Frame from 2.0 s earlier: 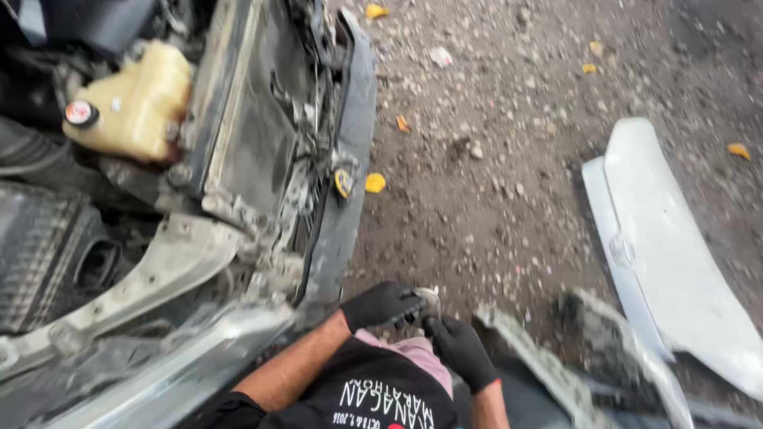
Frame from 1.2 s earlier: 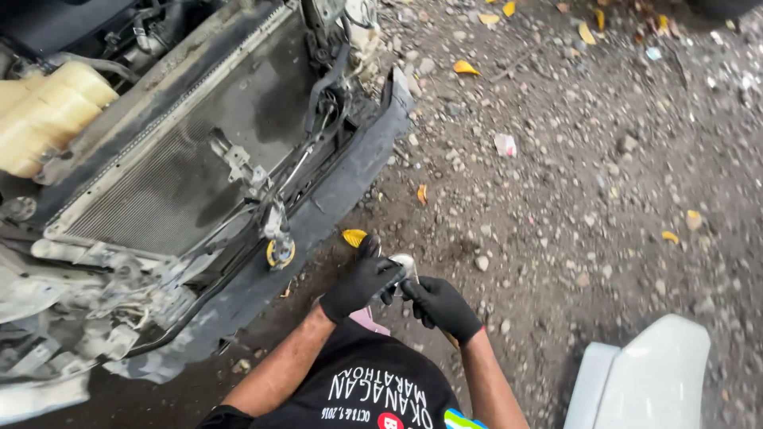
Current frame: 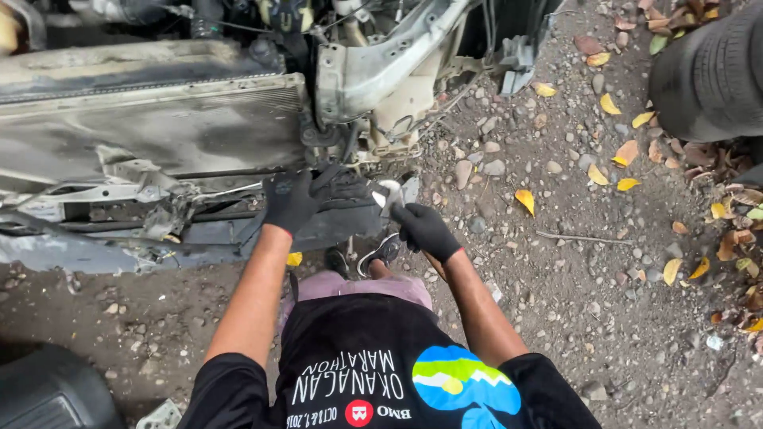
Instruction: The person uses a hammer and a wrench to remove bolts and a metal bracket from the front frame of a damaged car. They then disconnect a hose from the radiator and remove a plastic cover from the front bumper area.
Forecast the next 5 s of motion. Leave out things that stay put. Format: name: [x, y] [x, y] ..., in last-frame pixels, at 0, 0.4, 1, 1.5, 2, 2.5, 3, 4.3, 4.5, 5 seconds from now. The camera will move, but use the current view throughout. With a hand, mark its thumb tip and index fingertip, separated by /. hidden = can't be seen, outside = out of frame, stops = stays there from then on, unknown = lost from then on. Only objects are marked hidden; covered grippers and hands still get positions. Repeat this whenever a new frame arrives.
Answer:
claw hammer with wooden handle: [411, 231] [448, 235] [468, 121] [458, 130] [452, 108] [455, 96] stops
left hand: [328, 191]/[311, 176] [348, 121]/[338, 108] [440, 96]/[427, 86] [434, 73]/[437, 64] [420, 63]/[424, 64] [424, 63]/[424, 61] [425, 58]/[426, 58] [422, 67]/[426, 65] [424, 60]/[431, 57] [422, 66]/[426, 62]
right hand: [395, 207]/[394, 224] [437, 204]/[426, 218] [454, 86]/[445, 113] [453, 86]/[434, 103] [441, 59]/[432, 81] [446, 48]/[435, 75] [445, 57]/[432, 73] [452, 52]/[439, 64] [450, 58]/[437, 66] [449, 48]/[439, 69]

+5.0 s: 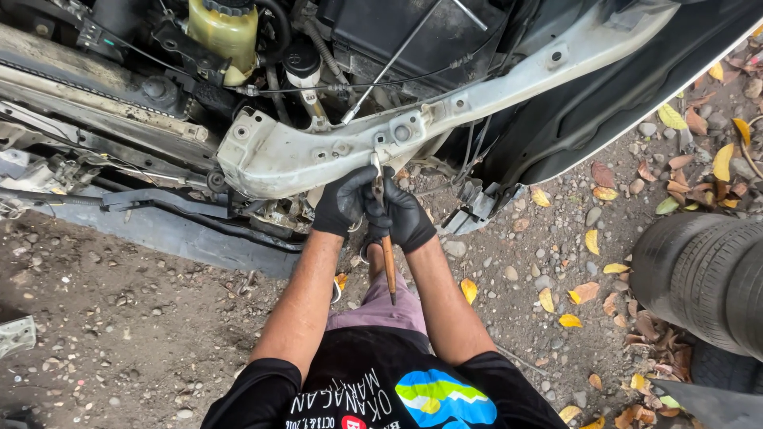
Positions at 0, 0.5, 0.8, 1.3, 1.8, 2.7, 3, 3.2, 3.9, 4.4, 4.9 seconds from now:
claw hammer with wooden handle: [384, 229] [390, 214] [384, 206] [390, 228] [395, 222] [394, 189] [401, 197] [396, 197] [394, 182] [368, 228] [343, 210]
left hand: [367, 172]/[376, 169] [372, 174]/[380, 165] [336, 157]/[341, 141] [336, 120]/[322, 128] [335, 120]/[319, 131] [333, 117]/[315, 124] [328, 120]/[314, 127] [333, 115]/[317, 123] [324, 113]/[311, 120] [327, 122]/[318, 124] [309, 120]/[295, 130]
right hand: [392, 180]/[371, 193] [382, 228]/[392, 199] [377, 219]/[391, 195] [382, 255]/[390, 255] [388, 251]/[396, 255] [389, 225]/[399, 220] [400, 222]/[411, 215] [397, 227]/[406, 221] [399, 196]/[405, 197] [368, 251]/[377, 245] [334, 223]/[340, 225]

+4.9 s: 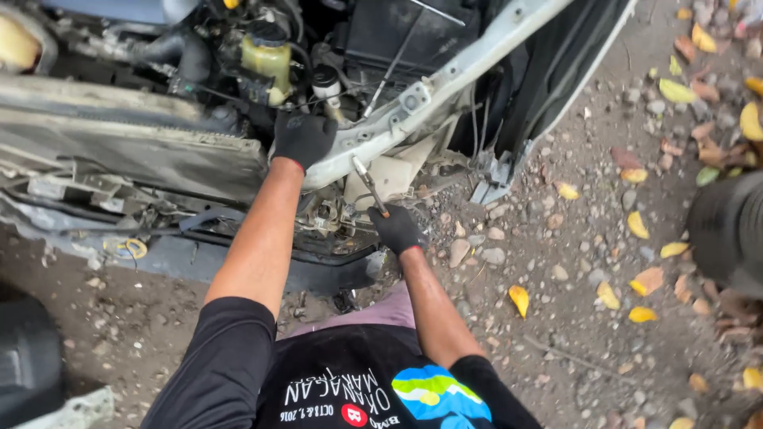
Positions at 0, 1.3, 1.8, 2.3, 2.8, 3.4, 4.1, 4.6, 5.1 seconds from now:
claw hammer with wooden handle: [374, 195] [452, 159] [445, 206] [374, 230] [375, 267] [397, 190] [399, 197] stops
left hand: [335, 119]/[325, 133] [424, 137]/[415, 104] [412, 145]/[395, 106] [278, 148]/[274, 130] [325, 129]/[311, 126] [310, 120]/[300, 125] [299, 163]/[287, 150] [272, 358]/[274, 360] [275, 354]/[280, 356]
right hand: [369, 206]/[374, 211] [446, 175]/[453, 184] [439, 230]/[445, 242] [372, 258]/[375, 266] [376, 287]/[390, 296] [392, 199]/[404, 197] [363, 49]/[366, 44] [401, 49]/[398, 46] [396, 64]/[390, 51]

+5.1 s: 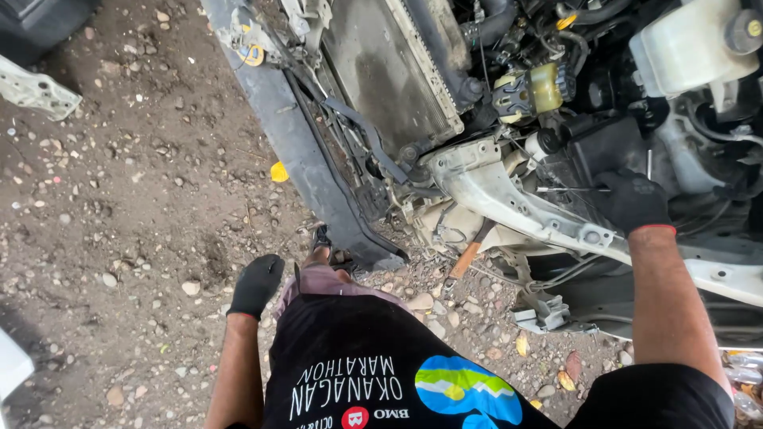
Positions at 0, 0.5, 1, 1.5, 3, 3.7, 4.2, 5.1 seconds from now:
metal T-handle socket wrench: [590, 189] [608, 196] [652, 172] [615, 200] [302, 259] [302, 210] [324, 208] [364, 194]
left hand: [280, 259]/[279, 261] [279, 273]/[279, 275] [272, 271]/[270, 275] [380, 162]/[395, 127] [354, 187]/[378, 160] [454, 131]/[460, 133] [451, 132]/[458, 124] [399, 156]/[397, 144]
right hand: [591, 193]/[598, 181] [607, 186]/[606, 188] [636, 168]/[654, 156] [594, 226]/[592, 221] [313, 247]/[308, 242] [280, 213]/[270, 213] [293, 213]/[304, 206] [339, 199]/[349, 195]

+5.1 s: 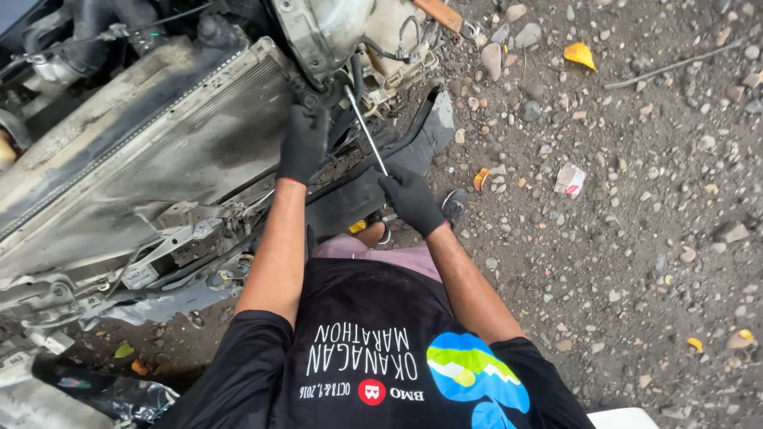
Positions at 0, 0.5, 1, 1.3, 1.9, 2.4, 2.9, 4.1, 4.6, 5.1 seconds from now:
metal T-handle socket wrench: [374, 150] [384, 153] [374, 146] [371, 143] [369, 144] [368, 141] [364, 140] [366, 142] [376, 144] [371, 133]
left hand: [327, 111]/[314, 115] [342, 137]/[334, 135] [327, 115]/[320, 116] [318, 111]/[321, 113] [329, 118]/[325, 125] [376, 135]/[365, 146] [377, 139]/[371, 127] [382, 202]/[386, 180] [419, 189]/[435, 196] [383, 138]/[374, 141]
right hand: [382, 179]/[377, 168] [395, 177]/[388, 166] [380, 171]/[373, 164] [379, 170]/[370, 165] [379, 172]/[370, 163] [385, 165]/[369, 168] [380, 179]/[374, 200] [386, 201]/[391, 201] [369, 193]/[375, 203] [383, 182]/[386, 178]

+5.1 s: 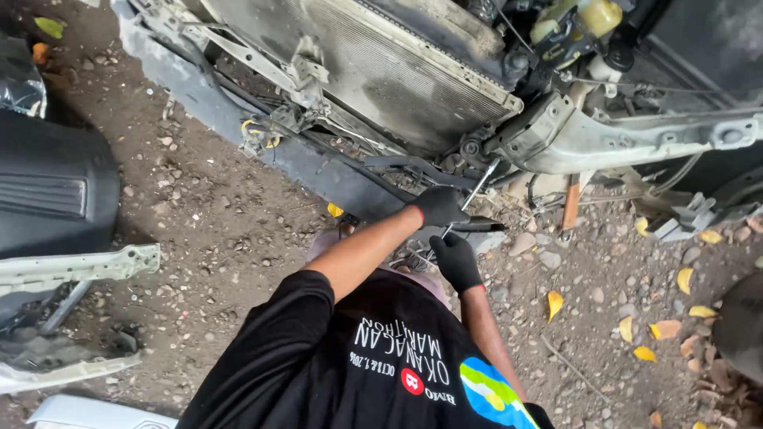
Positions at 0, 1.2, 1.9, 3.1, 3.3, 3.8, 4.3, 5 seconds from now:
metal T-handle socket wrench: [465, 207] [457, 215] [459, 211] [459, 212] [457, 211] [456, 211] [454, 213] [456, 220]
left hand: [465, 219]/[456, 211] [474, 208]/[469, 206] [469, 206]/[468, 201] [473, 207]/[464, 203] [472, 204]/[462, 203] [470, 199]/[463, 199] [494, 176]/[482, 163] [499, 166]/[488, 159]
right hand: [434, 239]/[434, 237] [441, 230]/[438, 236] [449, 230]/[437, 227] [447, 228]/[440, 228] [443, 225]/[440, 228] [449, 225]/[437, 222] [450, 224]/[438, 217] [444, 233]/[438, 230]

